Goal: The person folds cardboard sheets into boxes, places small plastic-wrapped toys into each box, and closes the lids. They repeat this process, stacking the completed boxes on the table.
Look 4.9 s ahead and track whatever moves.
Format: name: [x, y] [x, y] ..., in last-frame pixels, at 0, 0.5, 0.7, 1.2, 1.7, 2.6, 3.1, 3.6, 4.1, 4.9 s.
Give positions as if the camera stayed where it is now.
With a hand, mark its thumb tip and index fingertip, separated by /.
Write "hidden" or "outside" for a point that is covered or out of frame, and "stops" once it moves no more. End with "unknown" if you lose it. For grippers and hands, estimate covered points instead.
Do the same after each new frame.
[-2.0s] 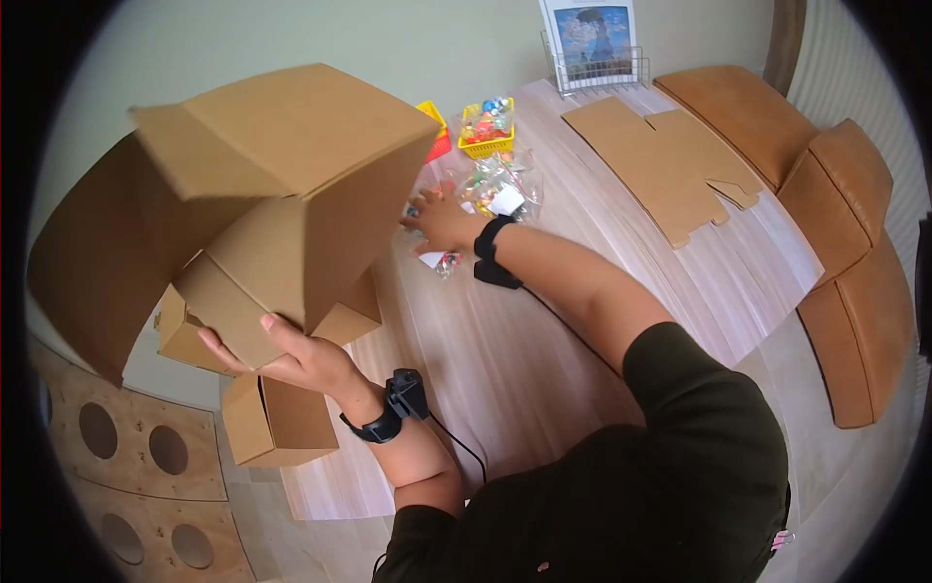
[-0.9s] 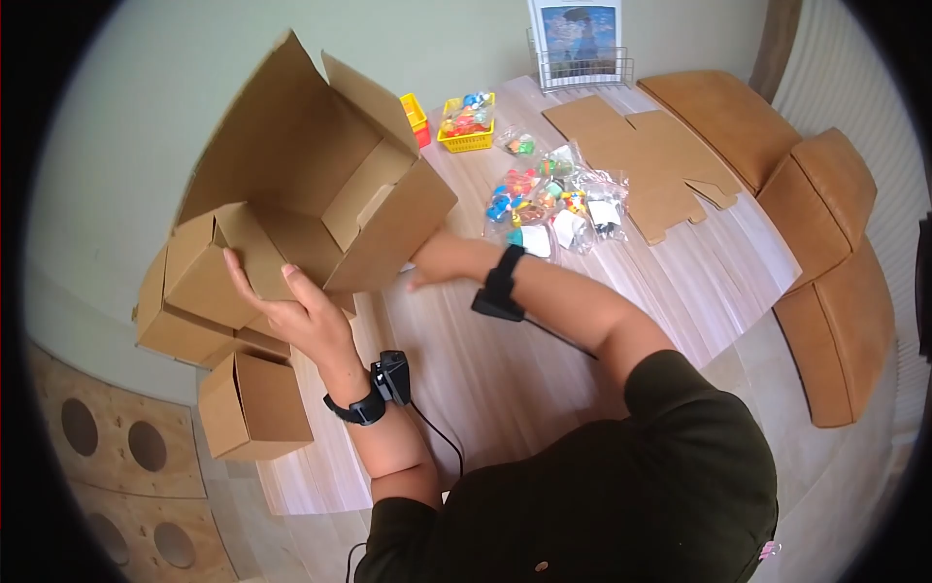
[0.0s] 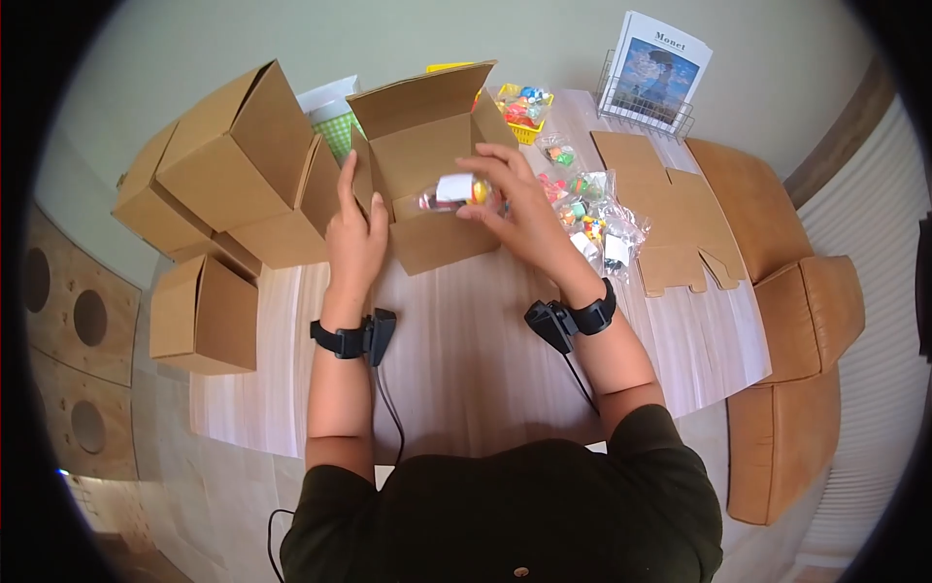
brown cardboard box: [430, 175] [431, 183] [441, 190] [436, 215] [430, 218] [444, 219] [446, 228] [431, 232] stops
bagged red and yellow toy with white label: [457, 191] [447, 245] [447, 245] [447, 245] [447, 245] [447, 245] hidden hidden hidden hidden
bagged teal-haired figure toy: [530, 243] [522, 239] [530, 241] [491, 203] [406, 240] [406, 240] [406, 240] hidden hidden hidden
left hand: [374, 196]/[348, 154] [374, 207]/[350, 154] [375, 219]/[362, 161] [370, 252]/[360, 177] [366, 256]/[365, 174] [401, 239]/[414, 212] [387, 219]/[386, 196] [373, 248]/[367, 218] [401, 264]/[385, 212] [396, 267]/[387, 250]
right hand: [471, 208]/[466, 164] [523, 263]/[516, 230] [535, 254]/[517, 231] [501, 220]/[499, 166] [517, 173]/[501, 155] [469, 146]/[511, 105] [487, 166]/[471, 143] [504, 258]/[481, 179] [485, 249]/[472, 188] [487, 252]/[470, 195]

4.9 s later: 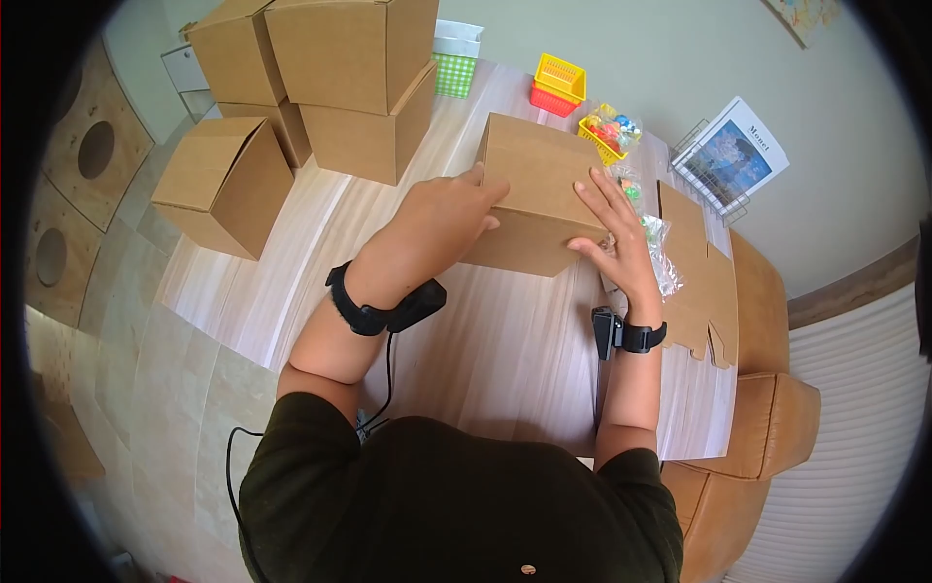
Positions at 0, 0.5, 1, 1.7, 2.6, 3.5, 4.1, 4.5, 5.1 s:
brown cardboard box: [536, 197] [534, 196] [522, 97] [205, 116] [205, 97] stops
brown cardboard box: [696, 277] [696, 277] [696, 277] [696, 277] [696, 277] [697, 283] [691, 282] [723, 264] [606, 203]
left hand: [488, 218]/[486, 198] [492, 227]/[512, 149] [447, 264]/[305, 43] [148, 120]/[95, 150] [220, 85]/[126, 126] [537, 102]/[509, 12] [561, 131]/[558, 50] [591, 162]/[606, 94] [563, 232]/[628, 166]
right hand: [569, 243]/[579, 186] [541, 267]/[554, 226] [486, 237]/[501, 197] [246, 181]/[249, 86] [470, 232]/[455, 193] [678, 327]/[704, 334] [690, 311]/[696, 326] [718, 302]/[727, 308] [678, 245]/[684, 226]

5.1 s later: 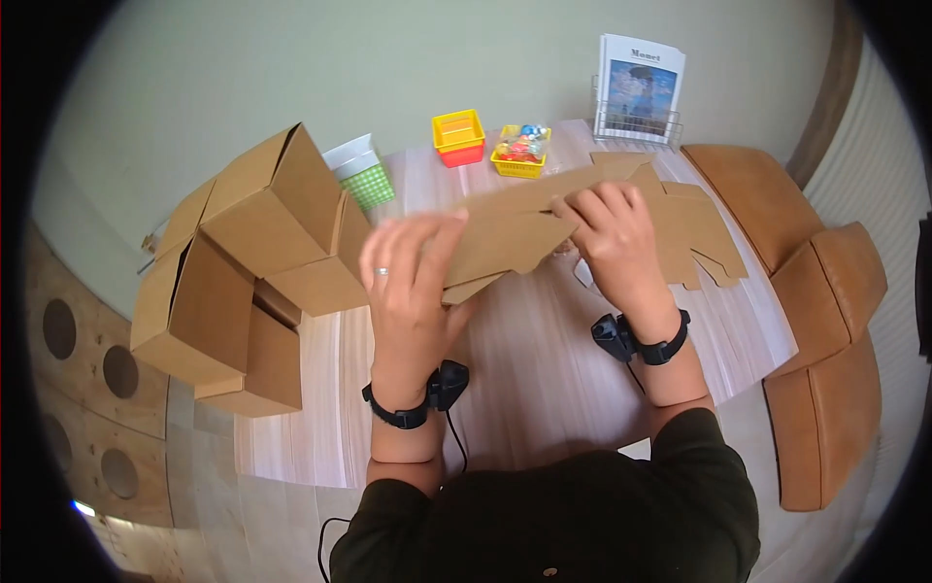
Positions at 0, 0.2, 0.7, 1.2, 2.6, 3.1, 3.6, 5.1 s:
brown cardboard box: [517, 226] [483, 229] [502, 260] [485, 282] [483, 293] [481, 299] [501, 305] [496, 321]
left hand: [471, 282]/[460, 215] [465, 268]/[453, 249] [481, 278]/[469, 208] [475, 300]/[455, 240] [425, 295]/[402, 250] [419, 305]/[394, 271] [410, 303]/[392, 280] [473, 304]/[468, 255]
right hand: [576, 225]/[567, 209] [540, 228]/[528, 210] [500, 281]/[509, 229] [500, 303]/[494, 273] [573, 242]/[570, 241] [533, 285]/[544, 262] [536, 288]/[536, 263] [545, 365]/[515, 324]

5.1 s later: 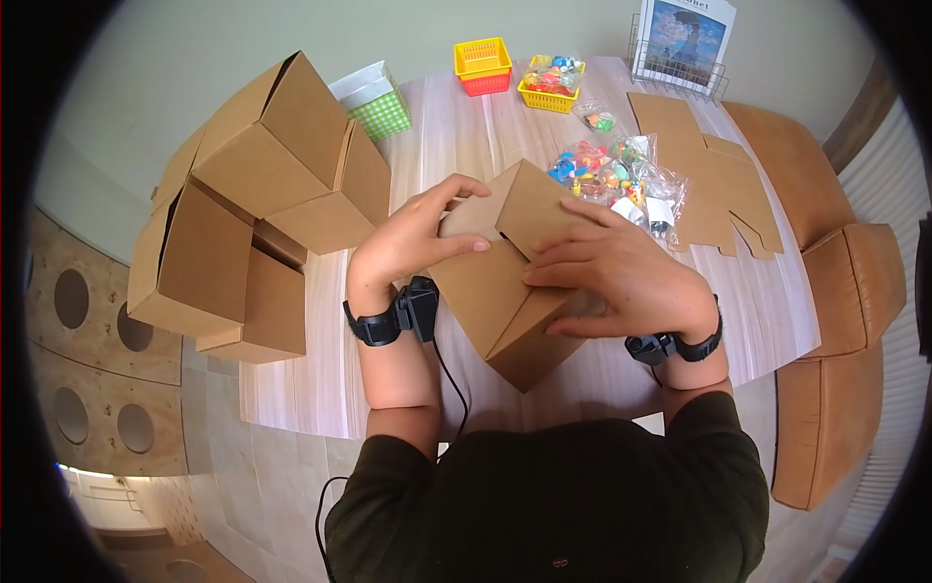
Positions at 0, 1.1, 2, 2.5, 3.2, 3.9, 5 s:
brown cardboard box: [513, 270] [512, 211] [508, 159] [508, 173] [492, 192] [477, 206] [487, 198]
bagged yellow bear and gray toy bunch: [655, 210] hidden hidden hidden [638, 170] [537, 159] [479, 226]
left hand: [487, 249]/[484, 192] [390, 162]/[404, 179] [442, 175]/[402, 138] [421, 161]/[412, 138] [402, 182]/[408, 151] [388, 204]/[394, 121] [407, 203]/[400, 148]
right hand: [564, 330]/[534, 278] [617, 171]/[575, 136] [578, 189]/[576, 153] [630, 197]/[642, 154] [645, 149]/[652, 145] [559, 109]/[562, 101] [616, 227]/[614, 193]

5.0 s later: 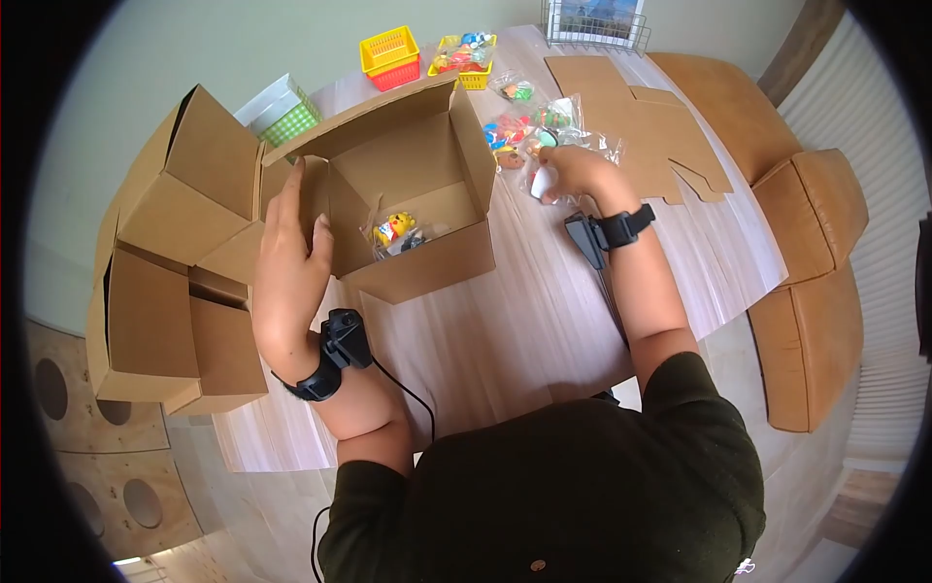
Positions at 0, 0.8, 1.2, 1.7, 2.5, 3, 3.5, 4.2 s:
brown cardboard box: [400, 197] [401, 192] [412, 190] [409, 186] [420, 188] [423, 191] [420, 190] [383, 199]
bagged red toy with white label: [543, 181] [414, 194] [455, 212] [455, 212] [455, 212] hidden hidden hidden
left hand: [318, 222]/[302, 164] [300, 185]/[295, 150] [304, 186]/[319, 140] [319, 176]/[340, 162] [366, 186]/[327, 139] [379, 256]/[357, 187] [384, 239]/[365, 181] [414, 283]/[380, 224]
right hand: [550, 197]/[542, 162] [437, 202]/[403, 170] [486, 103]/[461, 96] [476, 114]/[446, 84] [439, 142]/[471, 47] [490, 204]/[448, 172] [460, 207]/[418, 168] [445, 251]/[387, 227]

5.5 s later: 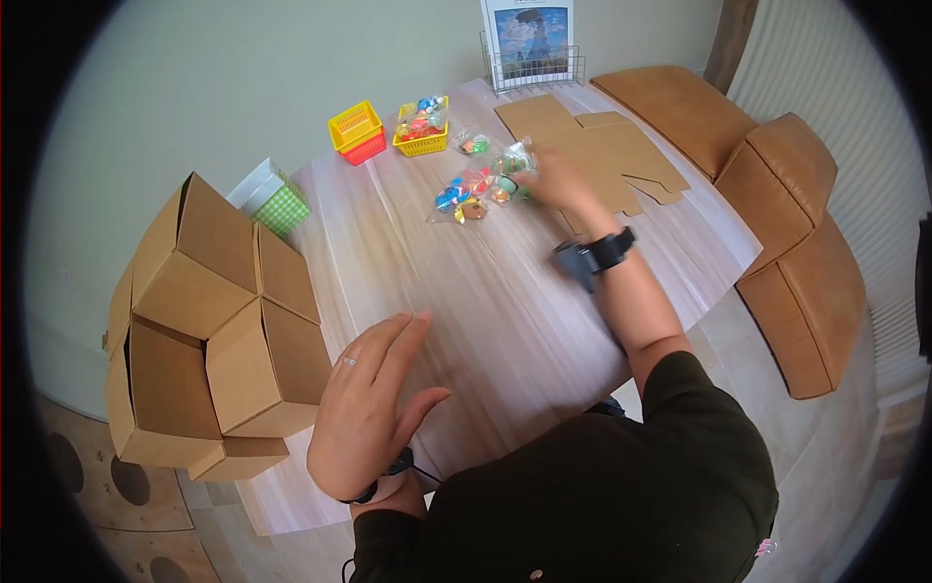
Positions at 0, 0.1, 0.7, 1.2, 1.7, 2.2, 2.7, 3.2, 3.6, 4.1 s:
brown cardboard box: [604, 157] [604, 157] [591, 154] [650, 103] [378, 228] [377, 233] [386, 230] [399, 230] [425, 285] [400, 263]
left hand: [439, 395]/[425, 318] [441, 386]/[428, 309] [454, 370]/[447, 294] [458, 364]/[448, 289] [409, 296]/[306, 224] [358, 273]/[259, 226] [340, 276]/[293, 202] [333, 260]/[299, 200] [338, 324]/[343, 245] [330, 282]/[327, 206]
right hand: [516, 177]/[529, 149] [579, 181]/[599, 158] [604, 167]/[622, 159] [618, 124]/[609, 75] [495, 262]/[483, 253] [440, 341]/[421, 339] [450, 218]/[436, 167] [463, 203]/[430, 166] [499, 284]/[486, 203] [478, 168]/[425, 118]

